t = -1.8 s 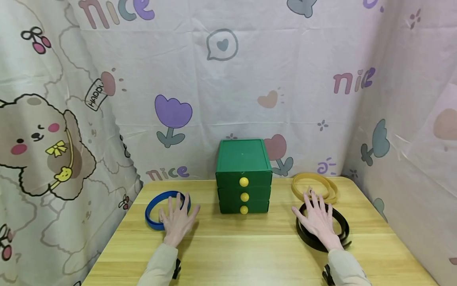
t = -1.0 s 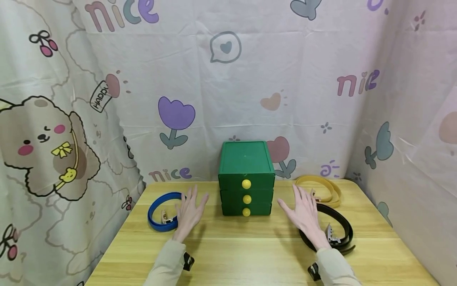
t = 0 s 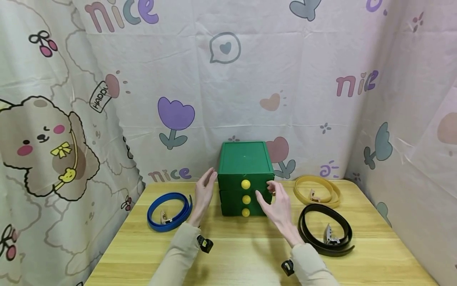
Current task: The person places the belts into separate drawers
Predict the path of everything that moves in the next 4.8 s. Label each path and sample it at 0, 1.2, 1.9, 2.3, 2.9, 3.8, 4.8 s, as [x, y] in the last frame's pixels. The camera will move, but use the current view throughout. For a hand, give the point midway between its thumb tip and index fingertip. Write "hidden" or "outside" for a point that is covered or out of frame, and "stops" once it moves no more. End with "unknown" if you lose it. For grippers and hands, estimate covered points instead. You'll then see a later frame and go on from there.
green top drawer with yellow knob: [246, 182] [247, 182] [247, 182] [247, 183] [247, 186] [248, 192] [248, 196]
right hand: [258, 190] [240, 186] [240, 187] [241, 190] [240, 193] [242, 201] [243, 209]

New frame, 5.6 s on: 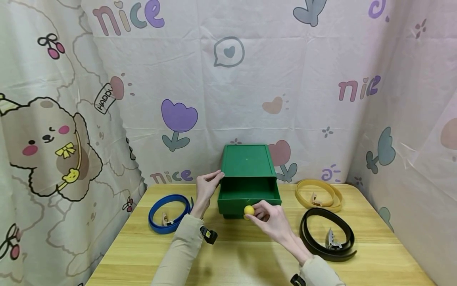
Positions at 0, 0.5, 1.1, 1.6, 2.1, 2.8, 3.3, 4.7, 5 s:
right hand: [245, 218] [245, 221] [245, 225] [245, 228] [246, 229] [273, 235] [304, 234] [330, 256] [333, 256]

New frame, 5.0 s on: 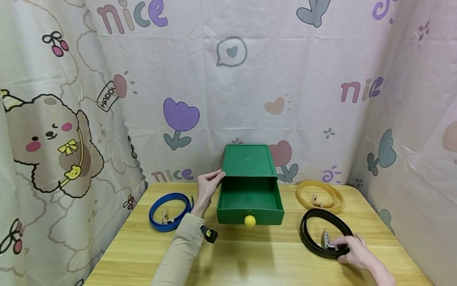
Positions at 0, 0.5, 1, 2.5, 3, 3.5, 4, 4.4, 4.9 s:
coiled black belt: [326, 234] [324, 233] [323, 232] [320, 204] [318, 191] [304, 180] [283, 179] [267, 183] [253, 189]
right hand: [333, 257] [330, 256] [327, 253] [324, 216] [319, 201] [304, 190] [281, 187] [266, 192] [254, 196]

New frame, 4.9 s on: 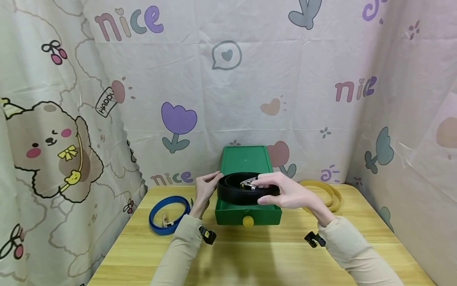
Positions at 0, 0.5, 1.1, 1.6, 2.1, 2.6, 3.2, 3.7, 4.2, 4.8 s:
right hand: [250, 196] [244, 201] [247, 197] [247, 197] [245, 197] [245, 200] [247, 205] stops

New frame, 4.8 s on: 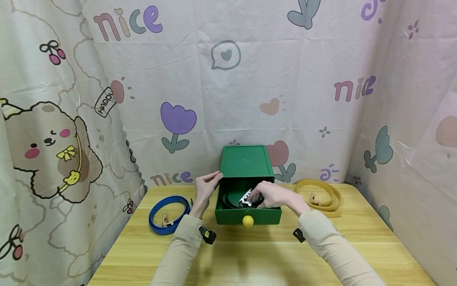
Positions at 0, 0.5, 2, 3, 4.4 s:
right hand: [248, 208] [248, 208] [245, 214] [243, 226] [243, 220]

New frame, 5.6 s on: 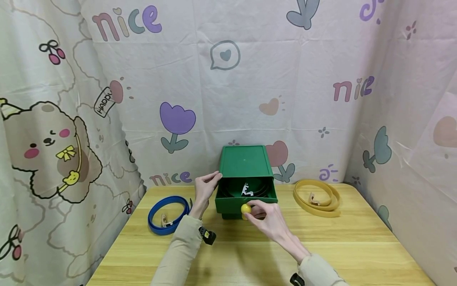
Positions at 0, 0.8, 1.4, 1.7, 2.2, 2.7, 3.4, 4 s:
green top drawer with yellow knob: [246, 202] [246, 196] [246, 193] [247, 191] [247, 190] [246, 188] stops
right hand: [241, 213] [241, 206] [241, 202] [241, 200] [240, 197] [241, 194] [241, 191] [241, 190]

